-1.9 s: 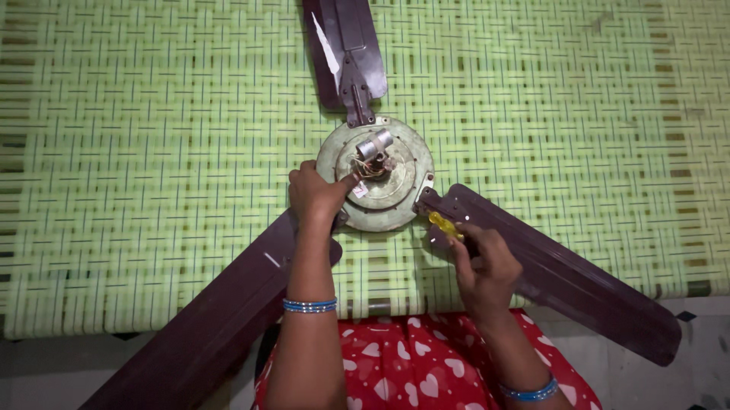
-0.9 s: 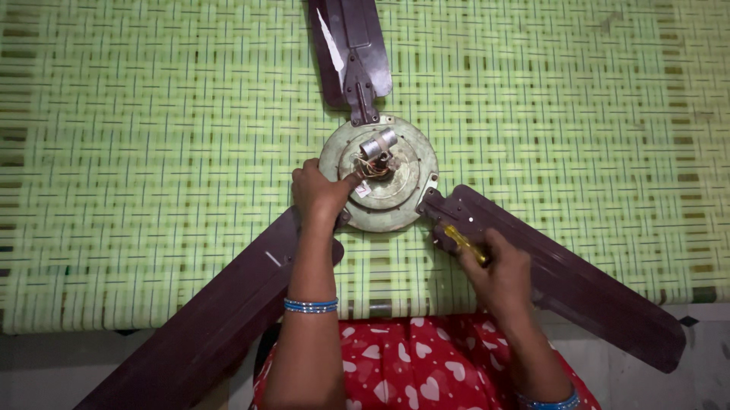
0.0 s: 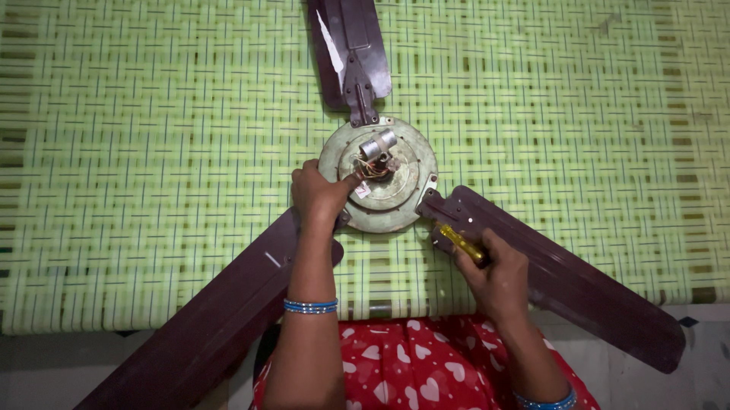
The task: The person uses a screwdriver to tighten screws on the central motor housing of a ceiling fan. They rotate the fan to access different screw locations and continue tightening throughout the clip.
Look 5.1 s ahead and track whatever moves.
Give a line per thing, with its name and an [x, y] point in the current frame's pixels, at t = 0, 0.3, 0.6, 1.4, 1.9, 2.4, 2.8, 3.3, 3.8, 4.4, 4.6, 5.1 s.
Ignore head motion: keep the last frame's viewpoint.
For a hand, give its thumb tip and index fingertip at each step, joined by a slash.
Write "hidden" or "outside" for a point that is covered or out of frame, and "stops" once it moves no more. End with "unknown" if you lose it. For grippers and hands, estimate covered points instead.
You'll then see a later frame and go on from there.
yellow-handled screwdriver: [453, 236] [454, 234] [454, 234] [446, 232] [451, 229] [450, 230] [454, 227] [458, 225] [463, 226] [462, 223] [462, 224] [453, 227]
right hand: [458, 251]/[466, 241] [460, 247]/[468, 231] [459, 246]/[468, 230] [444, 242]/[456, 230] [453, 235]/[459, 225] [451, 235]/[458, 227] [467, 234]/[466, 217] [469, 234]/[472, 220] [474, 226]/[478, 218] [472, 226]/[476, 217] [471, 227]/[476, 216] [457, 232]/[461, 220]

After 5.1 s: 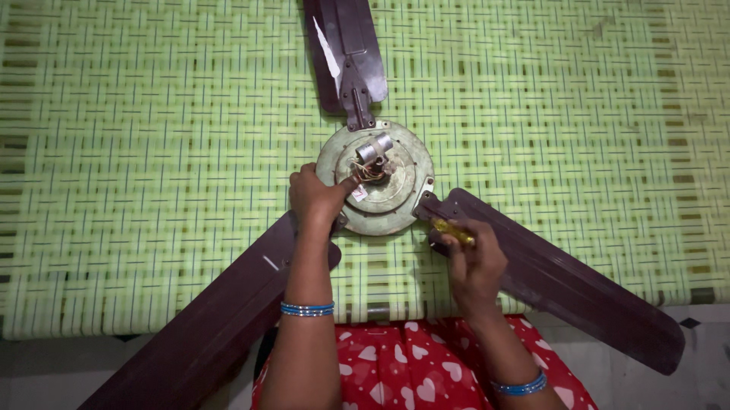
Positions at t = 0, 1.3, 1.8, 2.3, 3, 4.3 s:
right hand: [451, 233]/[455, 221] [451, 231]/[460, 222] [444, 228]/[447, 217] [439, 228]/[452, 213] [460, 217]/[469, 208] [461, 225]/[469, 216]

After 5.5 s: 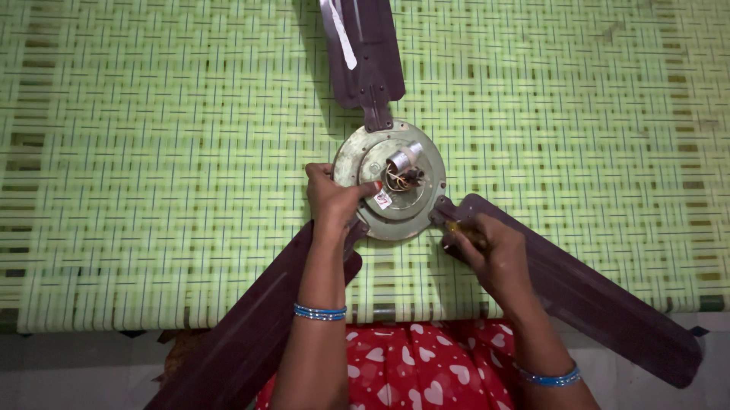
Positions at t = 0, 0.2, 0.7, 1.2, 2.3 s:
right hand: [457, 238]/[463, 228] [456, 255]/[446, 240] [472, 220]/[471, 221] [467, 226]/[470, 224] [464, 228]/[469, 226]

